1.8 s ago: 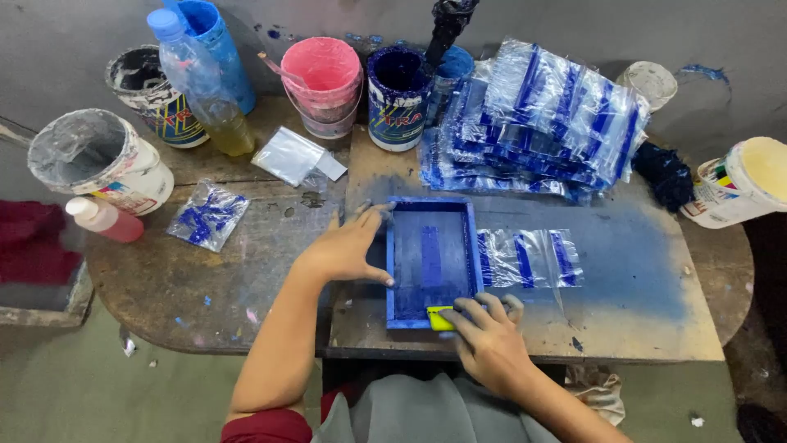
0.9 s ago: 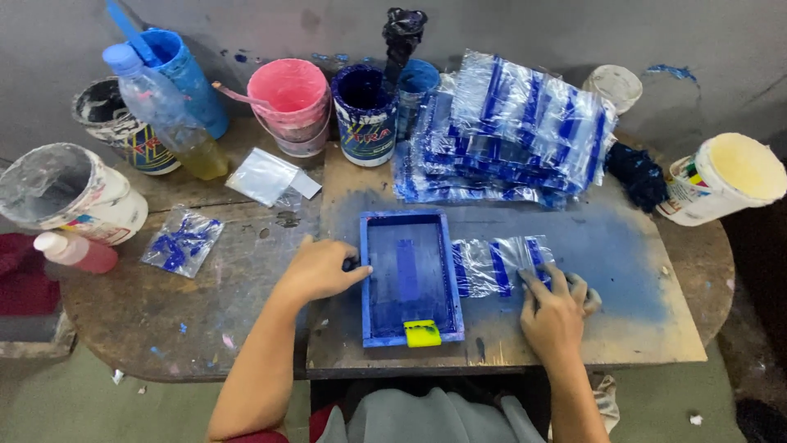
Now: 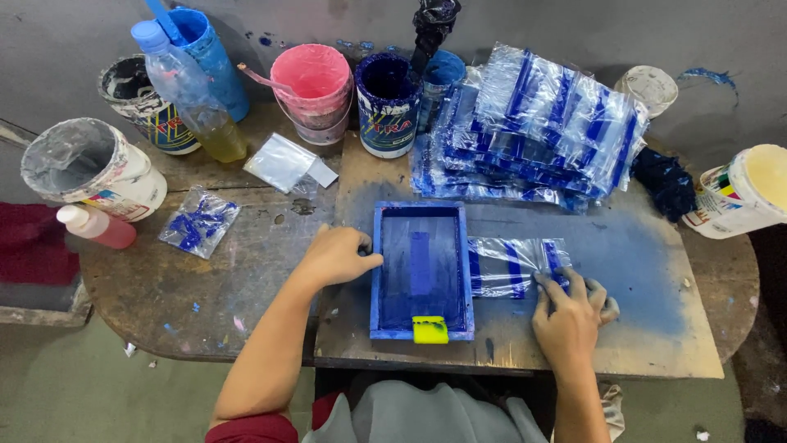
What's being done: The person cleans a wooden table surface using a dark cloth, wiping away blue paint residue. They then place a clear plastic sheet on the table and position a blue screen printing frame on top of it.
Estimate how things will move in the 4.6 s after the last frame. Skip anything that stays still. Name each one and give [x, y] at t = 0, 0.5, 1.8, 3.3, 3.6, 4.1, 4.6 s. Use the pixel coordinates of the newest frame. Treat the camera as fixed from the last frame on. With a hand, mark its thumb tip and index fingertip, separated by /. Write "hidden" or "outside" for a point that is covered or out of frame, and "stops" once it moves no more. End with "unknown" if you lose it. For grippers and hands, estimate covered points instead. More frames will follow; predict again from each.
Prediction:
blue screen printing frame: [421, 269] [422, 270] [420, 273] [391, 264] [349, 268] [281, 278] [280, 272]
yellow squeegee: [430, 330] [430, 330] [430, 330] [397, 326] [347, 331] [279, 340] [281, 337]
left hand: [381, 256]/[354, 265] [380, 256]/[352, 260] [378, 256]/[351, 260] [347, 248]/[319, 251] [308, 252]/[293, 262] [242, 267]/[226, 275] [247, 264]/[218, 274]
right hand: [545, 293]/[537, 281] [544, 294]/[537, 281] [545, 297]/[540, 281] [453, 311]/[444, 285] [410, 323]/[393, 294] [340, 337]/[315, 308] [384, 322]/[364, 298]

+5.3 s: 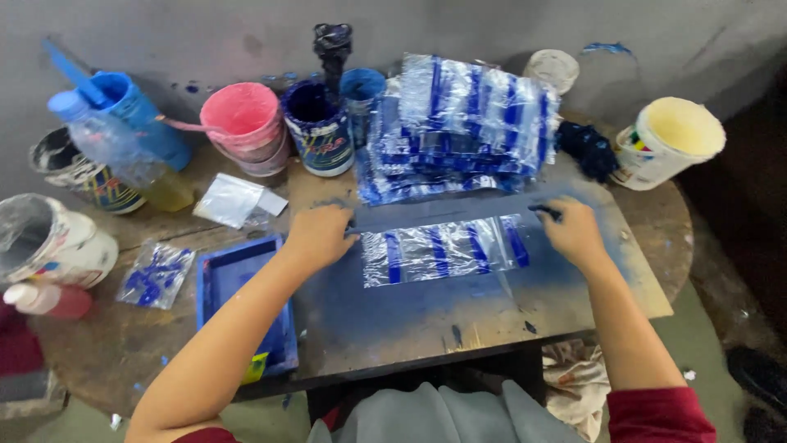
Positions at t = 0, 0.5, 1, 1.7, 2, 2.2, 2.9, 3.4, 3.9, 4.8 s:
clear plastic sheet with blue stripes: [445, 250] [447, 248] [447, 246] [496, 95] [484, 95] [488, 92] [480, 98] stops
left hand: [353, 236]/[347, 218] [359, 236]/[354, 227] [362, 236]/[356, 230] [402, 65]/[410, 64] [405, 57]/[413, 55] [418, 60]/[423, 52] [546, 177]/[550, 172] [585, 163]/[582, 147] [583, 161]/[575, 150] [589, 163]/[579, 156]
right hand: [540, 211]/[537, 208] [521, 215]/[518, 204] [523, 213]/[519, 200] [593, 86]/[597, 85] [573, 83]/[572, 80] [591, 85]/[584, 82] [612, 169]/[608, 157] [608, 180]/[593, 158] [608, 179]/[593, 166] [606, 181]/[593, 175]

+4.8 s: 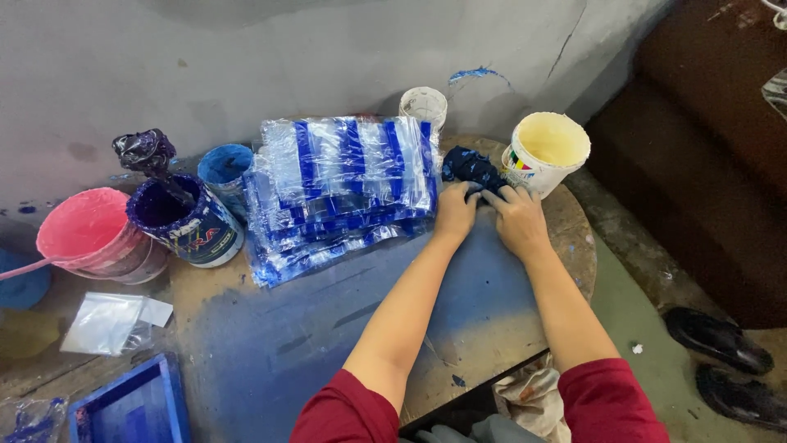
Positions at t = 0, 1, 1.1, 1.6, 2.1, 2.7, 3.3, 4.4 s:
dark ink-stained cloth: [471, 171] [472, 172] [473, 173] [473, 171] [471, 171] [473, 171] [479, 172] [452, 280]
left hand: [480, 190]/[472, 183] [476, 189]/[467, 181] [477, 190]/[467, 180] [480, 190]/[469, 180] [479, 192]/[475, 186] [473, 194]/[471, 188] [475, 187]/[475, 182] [317, 370]/[320, 348]
right hand: [500, 204]/[488, 199] [497, 195]/[495, 185] [497, 195]/[498, 179] [497, 198]/[497, 175] [497, 200]/[494, 177] [492, 190]/[489, 165] [492, 190]/[486, 178] [463, 290]/[447, 274]

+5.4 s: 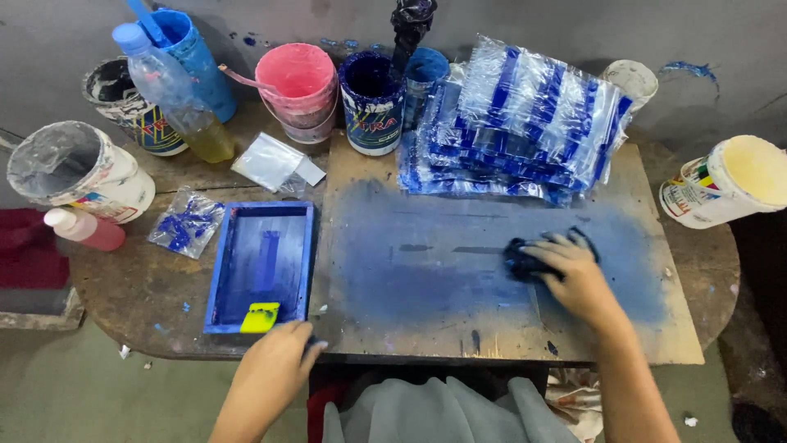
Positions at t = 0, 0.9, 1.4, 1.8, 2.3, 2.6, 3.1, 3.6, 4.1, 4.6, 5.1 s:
dark ink-stained cloth: [546, 256] [564, 271] [574, 276] [421, 277] [405, 218] [495, 218] [644, 274] [494, 278] [422, 291] [623, 276] [508, 266]
left hand: [323, 346]/[310, 342] [390, 288]/[390, 269] [371, 272]/[376, 258] [365, 266]/[369, 245] [377, 276]/[379, 249] [390, 279]/[390, 254] [402, 284]/[389, 253] [383, 277]/[391, 253] [385, 277]/[391, 256] [385, 276]/[389, 255] [381, 273]/[378, 243]
right hand: [541, 270]/[523, 246] [565, 286]/[539, 261] [568, 290]/[558, 265] [420, 288]/[394, 282] [400, 232]/[384, 211] [495, 230]/[481, 206] [645, 295]/[646, 264] [486, 299]/[477, 262] [416, 308]/[406, 289] [617, 278]/[614, 263] [498, 279]/[496, 253]

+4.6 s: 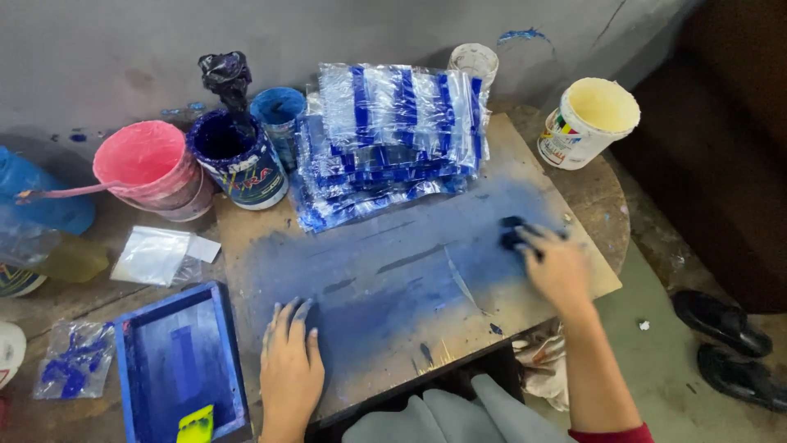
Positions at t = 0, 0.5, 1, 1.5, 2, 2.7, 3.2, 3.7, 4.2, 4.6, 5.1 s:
dark ink-stained cloth: [525, 237] [427, 268] [308, 305] [279, 259] [459, 212] [399, 276] [364, 322] [536, 247] [364, 303] [349, 327] [484, 262]
left hand: [310, 330]/[309, 306] [302, 331]/[290, 300] [275, 336]/[254, 307] [286, 336]/[266, 303] [302, 329]/[279, 301] [311, 328]/[284, 300] [316, 332]/[299, 306] [319, 336]/[299, 309] [312, 336]/[297, 305] [305, 337]/[300, 317] [303, 337]/[303, 317]
right hand: [521, 241]/[516, 228] [422, 285]/[412, 260] [310, 319]/[280, 311] [278, 274]/[264, 265] [458, 221]/[446, 205] [404, 292]/[386, 272] [371, 341]/[347, 318] [534, 261]/[533, 238] [367, 323]/[345, 302] [352, 344]/[331, 329] [485, 277]/[475, 249]

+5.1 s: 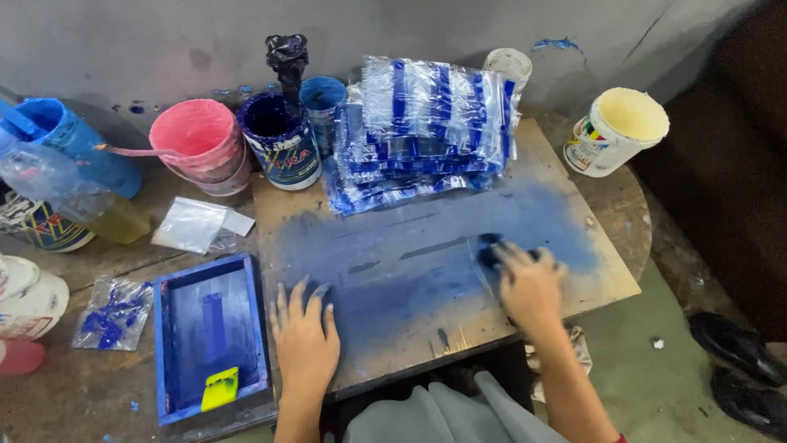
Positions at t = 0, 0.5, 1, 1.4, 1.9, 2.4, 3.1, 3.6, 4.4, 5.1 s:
dark ink-stained cloth: [504, 255] [554, 253] [410, 303] [324, 280] [371, 235] [576, 188] [466, 227] [394, 295] [544, 246] [404, 277]
left hand: [326, 309]/[327, 291] [324, 309]/[325, 289] [315, 318]/[307, 275] [313, 304]/[303, 274] [333, 304]/[309, 273] [335, 307]/[315, 279] [336, 306]/[321, 277] [360, 325]/[366, 289] [418, 316]/[412, 309] [324, 320]/[321, 298]
right hand: [504, 269]/[495, 241] [549, 266]/[552, 245] [417, 323]/[384, 302] [320, 297]/[309, 286] [387, 249]/[356, 228] [578, 199]/[577, 180] [471, 242]/[459, 218] [389, 315]/[371, 301] [548, 263]/[532, 242] [421, 298]/[391, 271]

